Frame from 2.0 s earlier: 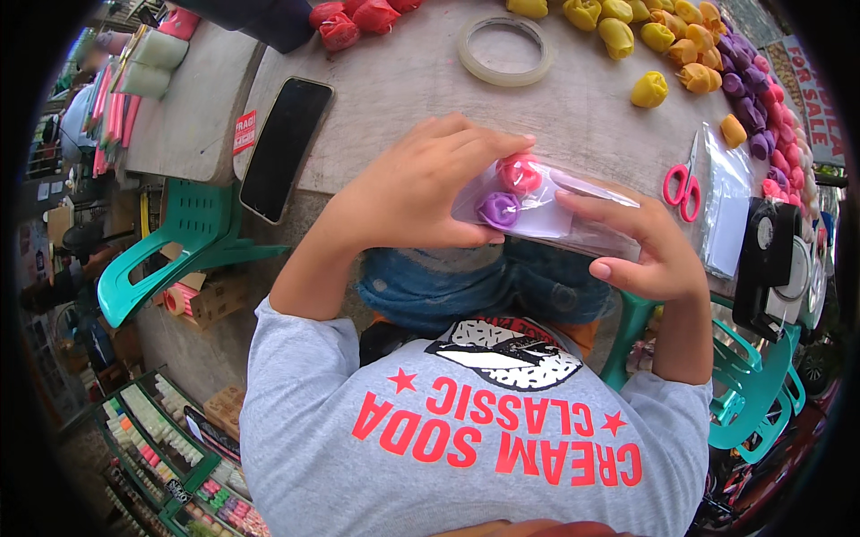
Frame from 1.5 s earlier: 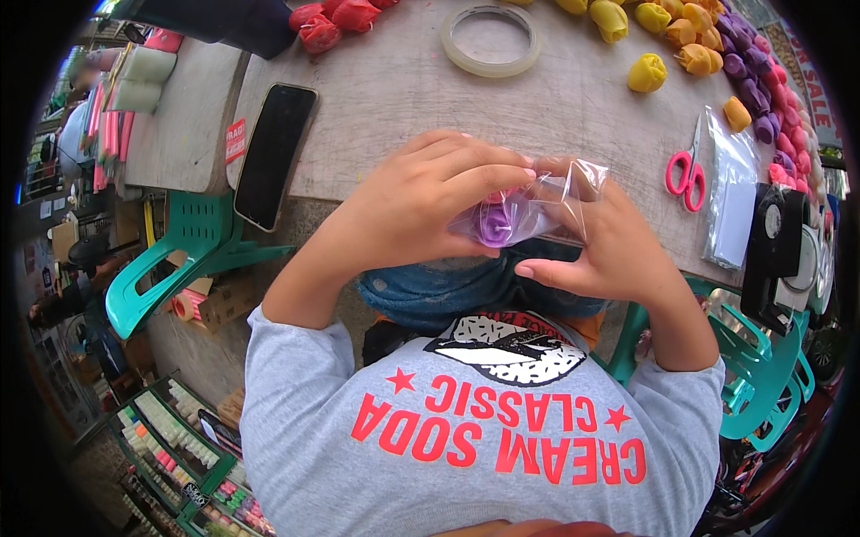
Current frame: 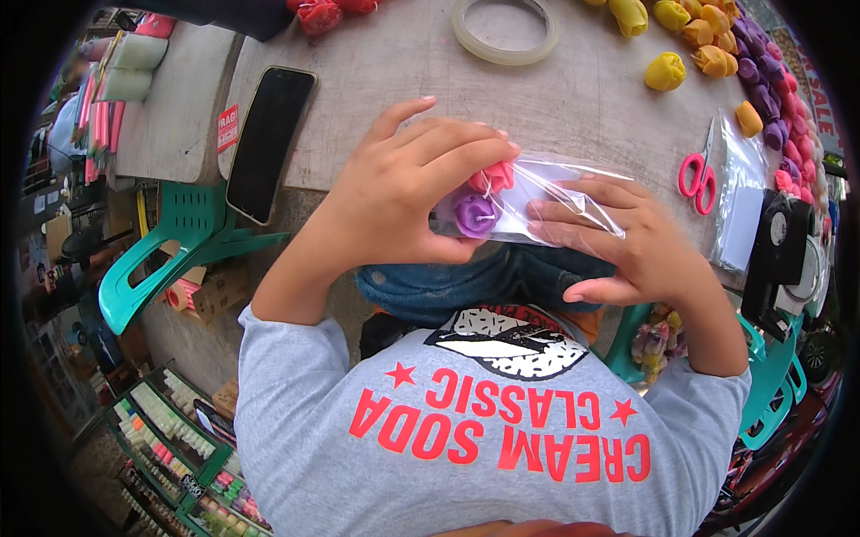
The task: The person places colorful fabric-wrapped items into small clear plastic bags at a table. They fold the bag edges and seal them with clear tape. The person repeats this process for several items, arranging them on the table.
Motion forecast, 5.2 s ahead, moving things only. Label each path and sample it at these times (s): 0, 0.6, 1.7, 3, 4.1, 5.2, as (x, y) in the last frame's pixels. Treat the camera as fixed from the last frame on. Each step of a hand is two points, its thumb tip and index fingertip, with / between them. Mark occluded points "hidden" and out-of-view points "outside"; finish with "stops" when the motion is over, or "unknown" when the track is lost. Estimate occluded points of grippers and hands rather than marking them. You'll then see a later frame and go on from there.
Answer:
clear plastic bag with white card: (531, 201) (529, 201) (523, 193) (507, 177) (518, 164) (517, 131)
purple rose candle: (476, 215) (475, 218) (461, 207) (452, 197) (449, 167) (451, 141)
pink rose candle: (492, 176) (493, 177) (468, 173) (448, 154) (459, 130) (450, 109)
left hand: (458, 228)/(511, 153) (461, 229)/(515, 149) (468, 228)/(512, 148) (448, 218)/(463, 126) (457, 188)/(488, 112) (471, 165)/(472, 82)
right hand: (567, 285)/(545, 227) (556, 272)/(514, 210) (564, 269)/(525, 207) (533, 251)/(484, 188) (573, 242)/(554, 197) (636, 194)/(622, 168)

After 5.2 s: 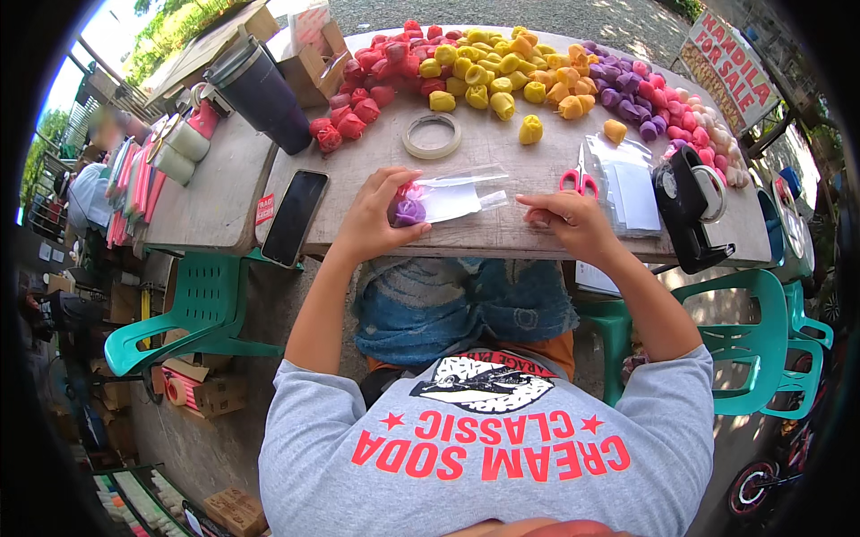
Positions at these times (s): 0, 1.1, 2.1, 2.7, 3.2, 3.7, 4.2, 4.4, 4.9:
pink rose candle: (407, 192) (411, 195) (410, 198) (405, 200) (403, 200) (419, 196) (425, 203) (422, 200) (401, 199)
red rose candle: (383, 94) (383, 94) (422, 100) hidden hidden (634, 230) (529, 201) (524, 198) (517, 197)
cream rose candle: hidden hidden hidden hidden (730, 185) (603, 215) (489, 214) (484, 207) (467, 212)
left hand: (425, 227)/(417, 173) (427, 229)/(419, 176) (423, 235)/(416, 184) (415, 231)/(407, 182) (418, 231)/(410, 182) (431, 240)/(427, 179) (437, 245)/(436, 182) (439, 240)/(438, 181) (496, 232)/(500, 200)
right hand: (539, 216)/(520, 201) (527, 137)/(529, 114) (419, 112)/(412, 96) (739, 184)/(747, 189) (725, 181)/(739, 182) (613, 229)/(613, 195) (508, 220)/(504, 200) (502, 212)/(501, 200) (500, 208)/(498, 198)

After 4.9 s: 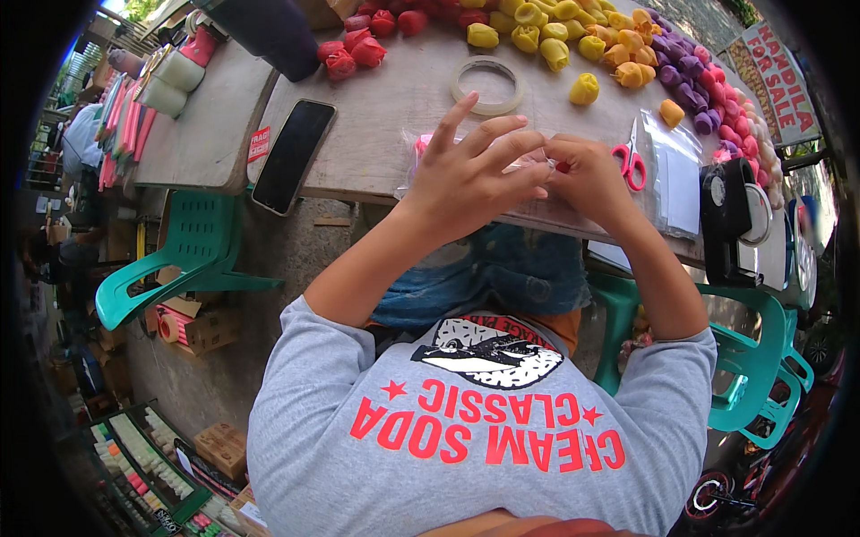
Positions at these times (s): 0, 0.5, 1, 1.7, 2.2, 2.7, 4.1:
clear plastic bag with white card: (481, 164) (482, 171) (480, 168) (487, 165) (486, 164) (493, 163) (464, 183)
red rose candle: (563, 166) (578, 224) (588, 179) (538, 157) (560, 159) (504, 146) (455, 156)
cream rose candle: (498, 169) (476, 174) (467, 176) (470, 167) (470, 166) (472, 167) (437, 186)
left hand: (529, 200)/(542, 166) (469, 201)/(468, 140) (469, 198)/(468, 157) (468, 196)/(465, 150) (470, 194)/(468, 131) (477, 190)/(482, 125) (436, 207)/(471, 142)
right hand: (536, 170)/(535, 158) (543, 217)/(510, 177) (570, 156)/(549, 138) (551, 182)/(544, 142) (563, 165)/(565, 143) (518, 168)/(532, 156) (499, 195)/(479, 183)

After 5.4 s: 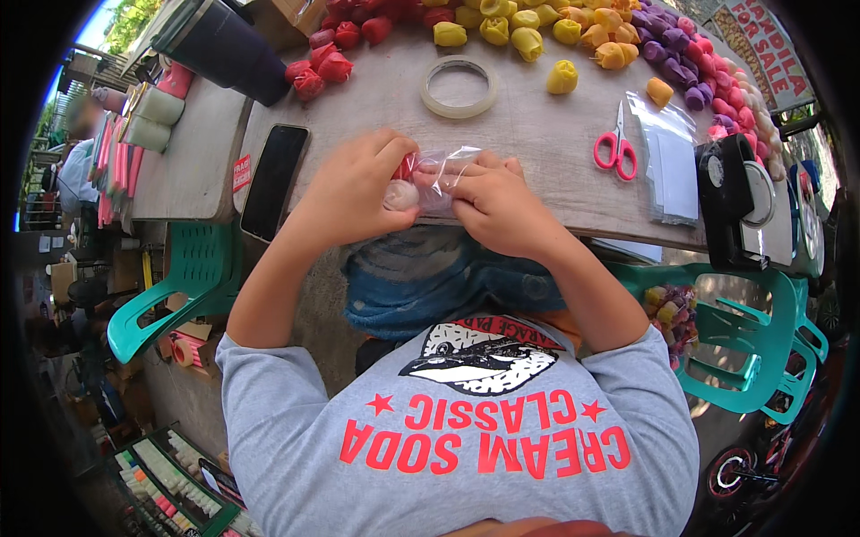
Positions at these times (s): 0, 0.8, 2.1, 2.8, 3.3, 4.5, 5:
clear plastic bag with white card: (433, 184) (435, 177) (462, 181) (460, 178) (465, 177) (471, 181) (460, 231)
red rose candle: (404, 166) (403, 162) (437, 164) (434, 158) hidden hidden hidden
yellow rose candle: (562, 78) (562, 78) (462, 193) (462, 191) (463, 190) (465, 195) (462, 248)
orange rose candle: (658, 91) (597, 74) (516, 180) (569, 164) (504, 165) (463, 164) (454, 213)
left hand: (405, 208)/(412, 151) (422, 211)/(417, 108) (462, 208)/(487, 163) (463, 208)/(468, 174) (460, 216)/(483, 130) (453, 215)/(466, 146) (467, 267)/(458, 194)
right hand: (457, 200)/(423, 178) (597, 60)/(576, 41) (478, 203)/(493, 173) (553, 181)/(555, 141) (511, 182)/(515, 148) (487, 177)/(483, 148) (478, 223)/(483, 195)

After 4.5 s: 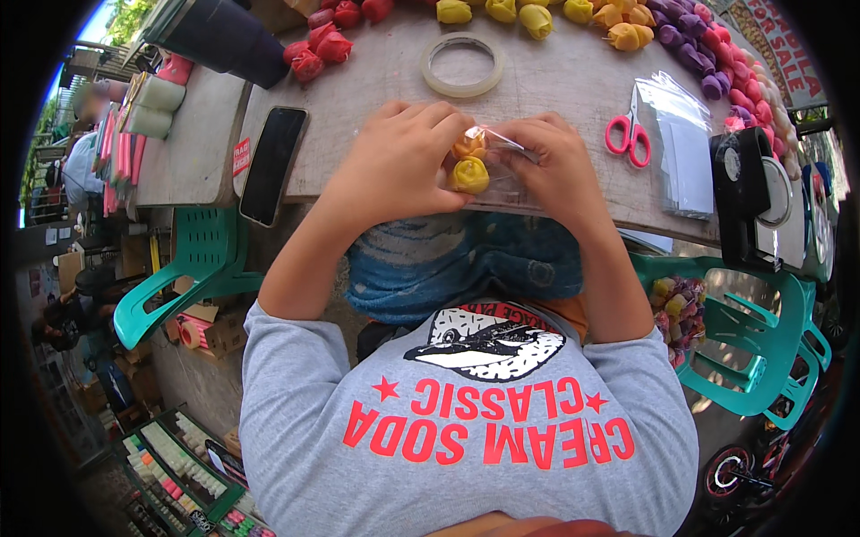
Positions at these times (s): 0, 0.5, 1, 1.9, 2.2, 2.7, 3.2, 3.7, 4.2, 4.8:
clear plastic bag with white card: (477, 161) (463, 213) (459, 261) (441, 263) (443, 272) (450, 265) (595, 270) (605, 275) (595, 286) (559, 321)
yellow rose candle: (470, 176) (468, 231) (452, 273) (438, 272) (444, 283) (451, 274) (579, 263) (585, 266) (575, 278) (558, 319)
orange rose candle: (469, 144) (459, 195) (450, 243) (438, 249) (446, 256) (447, 244) hidden hidden hidden hidden
left hand: (458, 196)/(473, 124) (470, 251)/(462, 175) (470, 289)/(455, 224) (461, 299)/(437, 257) (456, 281)/(438, 268) (443, 246)/(436, 247) (608, 235)/(600, 238) (619, 237)/(611, 241) (616, 256)/(605, 262) (595, 295)/(581, 296)
right hand: (494, 158)/(491, 127) (482, 206)/(489, 176) (471, 279)/(462, 218) (476, 301)/(488, 278) (473, 298)/(484, 284) (456, 246)/(478, 240) (798, 231)/(800, 221) (790, 285)/(797, 246) (769, 277)/(770, 268) (583, 316)/(601, 311)

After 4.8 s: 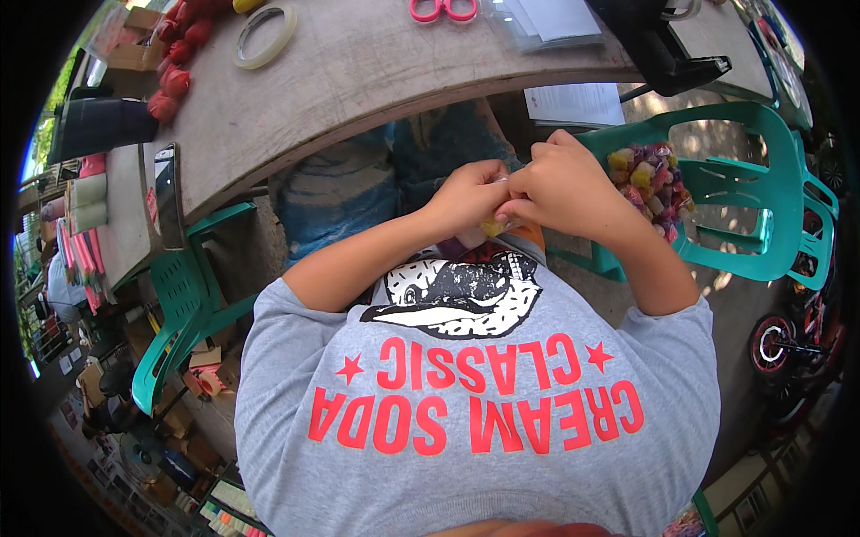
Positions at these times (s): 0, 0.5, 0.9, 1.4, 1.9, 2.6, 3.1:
clear plastic bag with white card: (484, 228) (503, 226) (503, 236) (494, 231) (476, 199) (480, 205) (498, 221)
purple rose candle: hidden hidden hidden hidden (461, 241) (473, 244) (501, 251)
cream rose candle: hidden hidden hidden hidden (472, 222) (483, 223) (511, 232)
yellow rose candle: (492, 227) (488, 231) (486, 245) (480, 242) (488, 192) (495, 197) (517, 209)
orange rose candle: hidden hidden hidden hidden (470, 175) (471, 182) (488, 197)
left hand: (516, 186)/(505, 194) (509, 199)/(497, 206) (507, 211)/(494, 219) (496, 203)/(488, 210) (492, 211)/(481, 141) (496, 194)/(486, 169) (501, 212)/(500, 195)
right hand: (506, 213)/(526, 200) (521, 198)/(532, 194) (516, 208)/(525, 212) (496, 183)/(500, 208) (504, 168)/(506, 169) (489, 163)/(496, 161) (508, 172)/(511, 176)

